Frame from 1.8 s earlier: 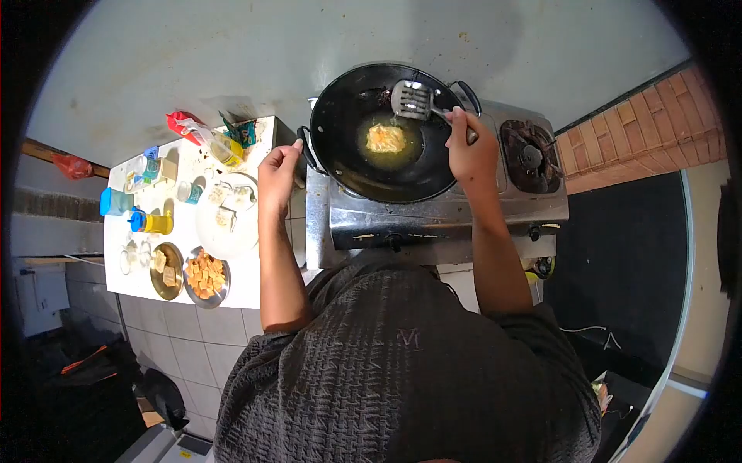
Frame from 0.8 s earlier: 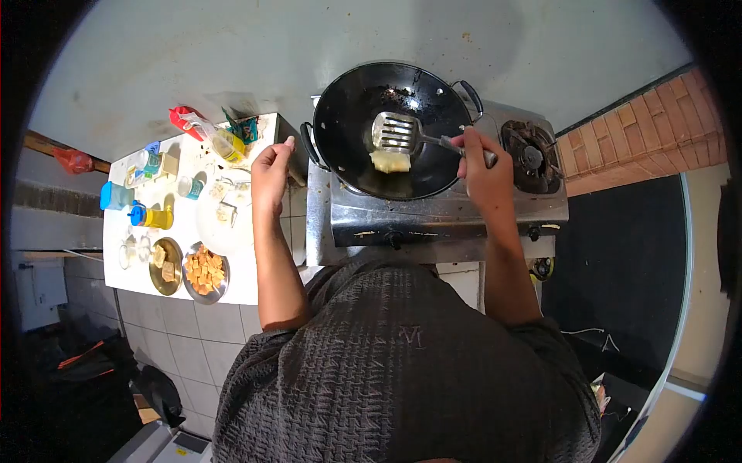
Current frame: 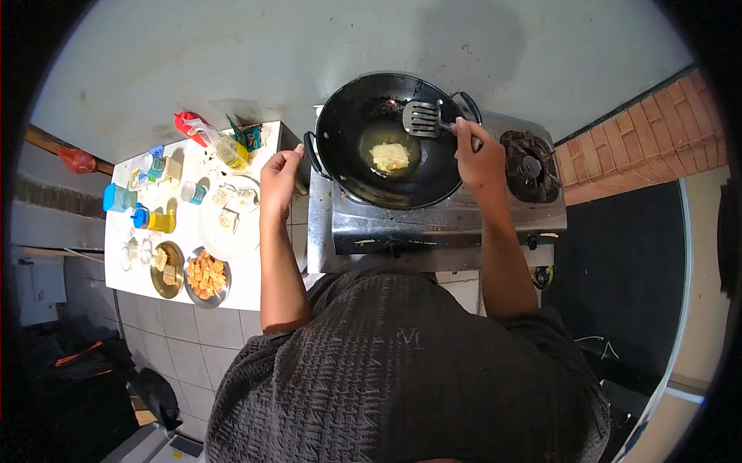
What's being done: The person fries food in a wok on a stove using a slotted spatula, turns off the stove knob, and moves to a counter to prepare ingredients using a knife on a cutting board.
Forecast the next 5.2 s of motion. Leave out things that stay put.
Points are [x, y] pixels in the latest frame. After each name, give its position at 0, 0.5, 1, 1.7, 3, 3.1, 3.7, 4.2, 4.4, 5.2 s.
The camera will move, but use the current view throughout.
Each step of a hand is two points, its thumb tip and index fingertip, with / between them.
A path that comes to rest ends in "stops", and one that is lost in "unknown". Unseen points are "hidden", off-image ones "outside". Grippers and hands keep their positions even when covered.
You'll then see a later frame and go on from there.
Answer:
slotted metal spatula: [436, 123] [435, 119] [442, 122] [438, 119] [415, 133] [414, 134] [446, 127] [443, 142] [437, 161] [440, 185]
battered fritter: [390, 156] [390, 156] [390, 156] [390, 156] [375, 145] [372, 146] [388, 143] stops
left hand: [301, 149]/[302, 161] [305, 144]/[306, 158] [305, 144]/[307, 157] [302, 147]/[304, 159] [292, 149]/[295, 162] [290, 149]/[295, 161] [288, 150]/[291, 160] [302, 150]/[303, 162] [296, 146]/[298, 159] [468, 136]/[464, 146]
right hand: [460, 121]/[456, 128] [455, 116]/[452, 121] [462, 114]/[464, 122] [451, 82]/[455, 103] [447, 94]/[443, 117] [445, 96]/[441, 120] [458, 100]/[464, 121] [466, 157]/[468, 146] [466, 201]/[467, 184] [564, 268]/[561, 265]

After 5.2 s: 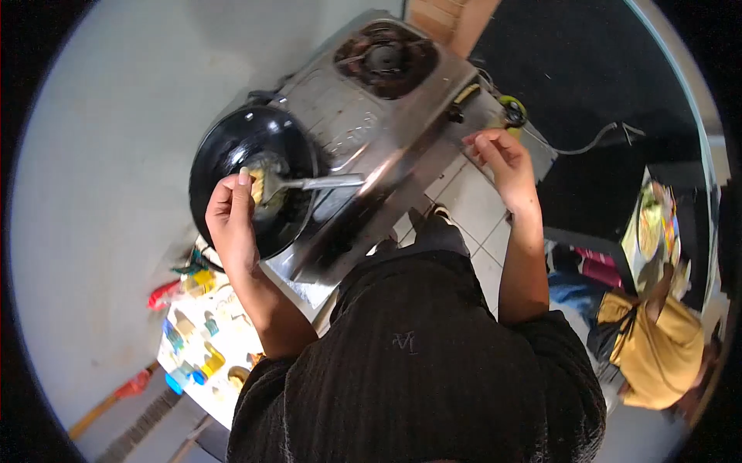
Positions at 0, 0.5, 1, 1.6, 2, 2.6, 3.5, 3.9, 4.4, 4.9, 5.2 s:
left hand: [239, 174]/[249, 179] [503, 105]/[498, 113] [572, 115]/[566, 121] [585, 119]/[578, 123] [588, 117]/[582, 119] [581, 125]/[574, 128] [548, 108]/[543, 114] [516, 95]/[507, 104] [363, 145]/[366, 157] [204, 258]/[215, 261] [190, 277]/[200, 276]
right hand: [478, 141]/[473, 140] [622, 199]/[615, 190] [645, 228]/[641, 219] [647, 234]/[644, 226] [651, 232]/[647, 228] [647, 245]/[639, 246] [644, 216]/[638, 212] [642, 174]/[635, 173] [580, 107]/[573, 104] [394, 116]/[392, 118] [335, 190]/[342, 159]

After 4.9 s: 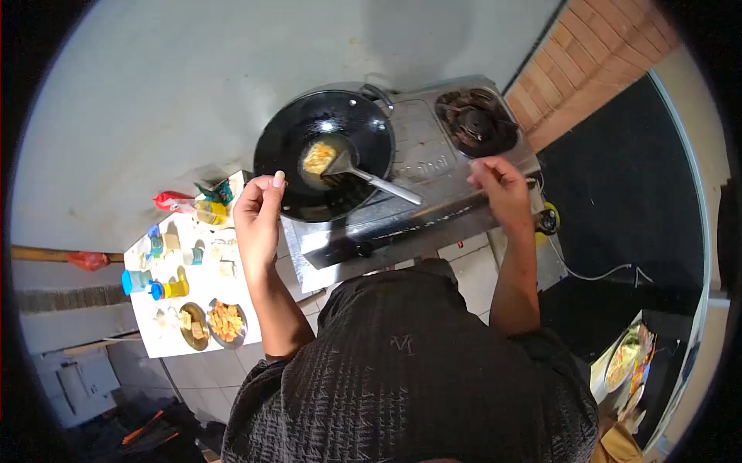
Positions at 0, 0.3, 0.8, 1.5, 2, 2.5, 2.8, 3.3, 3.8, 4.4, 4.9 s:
slotted metal spatula: [363, 175] [363, 175] [343, 159] [330, 132] [339, 141] [306, 149] [316, 142] [323, 145] [350, 174] [359, 185] [359, 185]
battered fritter: [319, 157] [319, 157] [319, 157] [319, 157] [312, 159] [277, 176] [279, 182] [309, 166] [316, 157] stops
left hand: [278, 179]/[282, 187] [241, 189]/[249, 195] [233, 198]/[240, 203] [232, 199]/[238, 206] [240, 195]/[245, 203] [231, 197]/[237, 203] [228, 201]/[235, 206] [236, 206]/[243, 212] [245, 202]/[250, 209] [262, 253]/[270, 260] [286, 353]/[292, 354]
right hand: [478, 167]/[475, 167] [398, 198]/[416, 178] [353, 171]/[352, 160] [306, 128]/[323, 123] [333, 96]/[347, 111] [295, 130]/[310, 137] [309, 137]/[320, 142] [325, 145]/[331, 145] [376, 194]/[380, 182] [402, 212]/[405, 208] [364, 253]/[371, 261]

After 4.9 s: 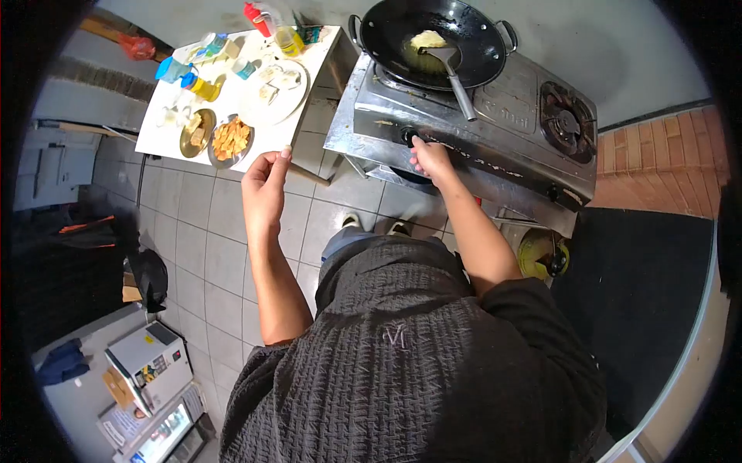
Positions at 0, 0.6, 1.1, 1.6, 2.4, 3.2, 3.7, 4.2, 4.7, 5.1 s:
left hand: [286, 151]/[290, 160] [244, 207]/[250, 213] [223, 229]/[230, 232] [226, 229]/[232, 232] [225, 231]/[230, 235] [170, 392]/[177, 392] [232, 462]/[234, 459] outside outside outside
right hand: [411, 139]/[411, 153] [408, 132]/[405, 135] [406, 132]/[406, 134] [405, 134]/[407, 136] [402, 134]/[397, 139] [176, 261]/[181, 270] [164, 403]/[169, 402] outside outside outside

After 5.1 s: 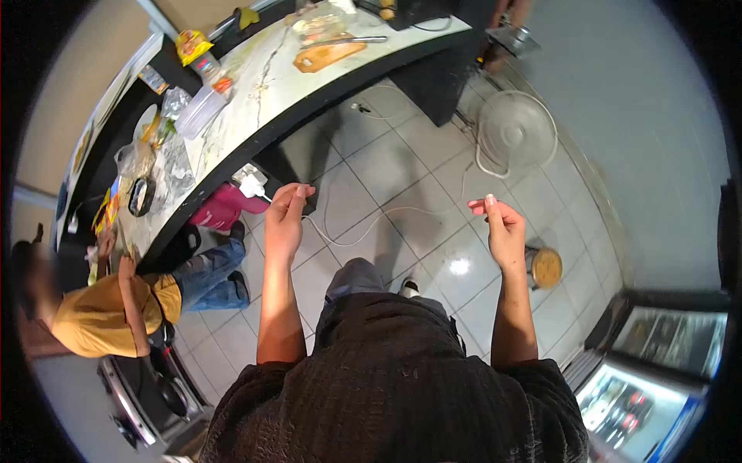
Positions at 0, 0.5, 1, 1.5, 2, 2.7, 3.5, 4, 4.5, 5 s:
steel kitchen knife: [348, 41] [348, 41] [348, 41] [344, 40] [341, 39] [345, 40] [342, 55] stops
left hand: [303, 190]/[311, 193] [300, 62]/[290, 62] [308, 23]/[305, 27] [308, 22]/[298, 18] [297, 16]/[294, 17] [305, 13]/[301, 14] [282, 32]/[281, 38] [271, 47]/[269, 52] [262, 62]/[260, 64] [252, 97]/[246, 94]
right hand: [486, 199]/[473, 205] [421, 63]/[417, 71] [390, 20]/[389, 22] [371, 14]/[369, 18] [357, 14]/[354, 18] [362, 15]/[360, 18] [356, 39]/[360, 36] [350, 33]/[359, 35] [354, 40]/[365, 45] [358, 38]/[368, 40]

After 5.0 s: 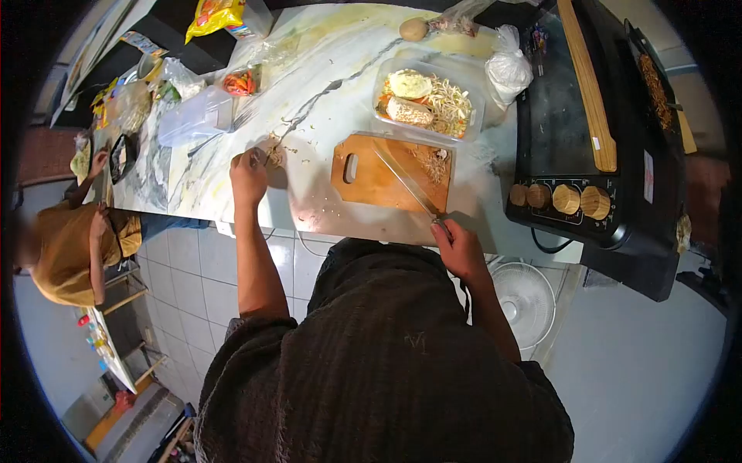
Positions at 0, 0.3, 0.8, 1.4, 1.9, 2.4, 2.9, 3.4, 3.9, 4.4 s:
steel kitchen knife: [414, 191] [416, 188] [410, 179] [420, 173] [418, 174] [428, 180] [428, 180] [434, 182] [446, 185] [439, 186]
left hand: [255, 162]/[252, 147] [254, 167]/[249, 156] [263, 154]/[257, 147] [275, 125]/[272, 123] [343, 142]/[345, 136] [372, 145]/[376, 145] [384, 162]/[387, 162] [374, 164]/[369, 158] [441, 91]/[430, 90] [363, 152]/[357, 149]
right hand: [435, 227]/[444, 235] [442, 224]/[452, 233] [439, 216]/[447, 224] [446, 208]/[451, 215] [447, 210]/[454, 218] [454, 216]/[460, 222] [454, 217]/[460, 223] [458, 218]/[464, 225] [470, 230]/[473, 235] [462, 225]/[466, 227]

